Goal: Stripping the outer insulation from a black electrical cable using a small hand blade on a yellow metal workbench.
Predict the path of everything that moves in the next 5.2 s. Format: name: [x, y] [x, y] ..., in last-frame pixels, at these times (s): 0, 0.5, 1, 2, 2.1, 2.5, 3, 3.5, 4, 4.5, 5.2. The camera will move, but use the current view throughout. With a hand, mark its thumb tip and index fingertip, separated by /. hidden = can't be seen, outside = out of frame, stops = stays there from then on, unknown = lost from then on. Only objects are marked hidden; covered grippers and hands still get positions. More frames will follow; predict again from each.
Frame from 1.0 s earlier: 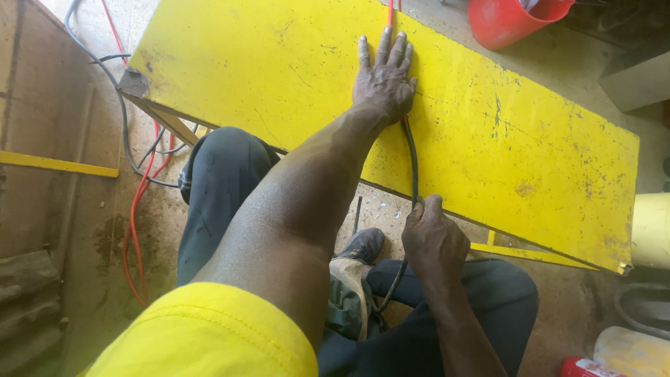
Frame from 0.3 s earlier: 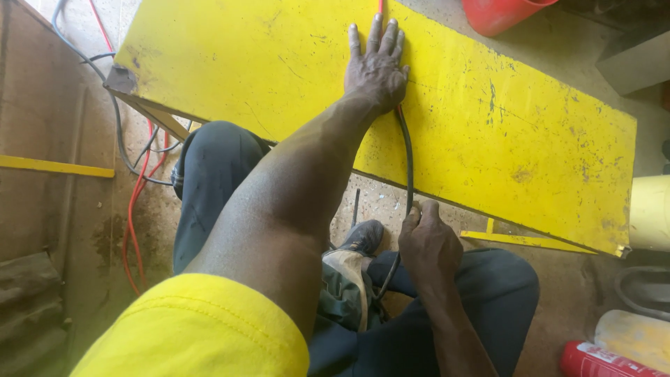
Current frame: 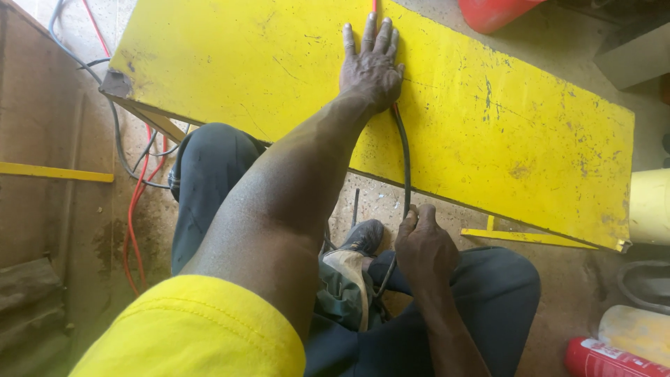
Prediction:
black cable with red inner wire: [401, 126] [401, 128] [402, 129] [362, 134] [375, 152] [388, 225] [415, 267] [406, 290] [384, 256] [394, 278] [360, 230]
left hand: [403, 64]/[398, 30] [400, 63]/[396, 29] [404, 60]/[396, 25] [362, 79]/[358, 67] [378, 111]/[376, 94] [400, 228]/[405, 226] [414, 286]/[413, 286] [402, 269]/[403, 280] [356, 216]/[358, 224] [390, 260]/[391, 283] [331, 198]/[322, 211]
right hand: [409, 214]/[416, 214] [404, 223]/[409, 225] [397, 276]/[398, 285] [365, 188]/[364, 178] [371, 200]/[369, 190] [404, 240]/[393, 244] [457, 196]/[417, 201] [458, 211]/[424, 237] [436, 230]/[399, 258] [458, 182]/[407, 188] [385, 249]/[361, 248]

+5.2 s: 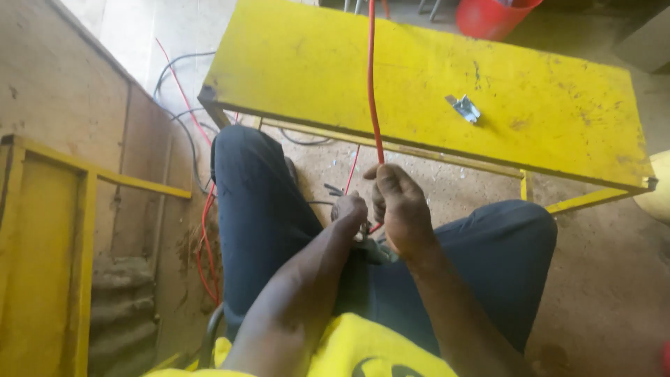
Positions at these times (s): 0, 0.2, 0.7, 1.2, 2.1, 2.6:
black cable with red inner wire: [380, 199] [388, 203] [393, 181] [359, 120] [348, 103] [376, 87]
left hand: [357, 191]/[352, 206] [377, 195]/[367, 209] [386, 169]/[408, 194] [337, 87]/[368, 119] [345, 59]/[338, 90] [376, 71]/[353, 68]
right hand: [384, 168]/[367, 174] [397, 146]/[373, 152] [408, 73]/[400, 72] [395, 204]/[385, 211] [403, 180]/[398, 197] [428, 176]/[423, 184]

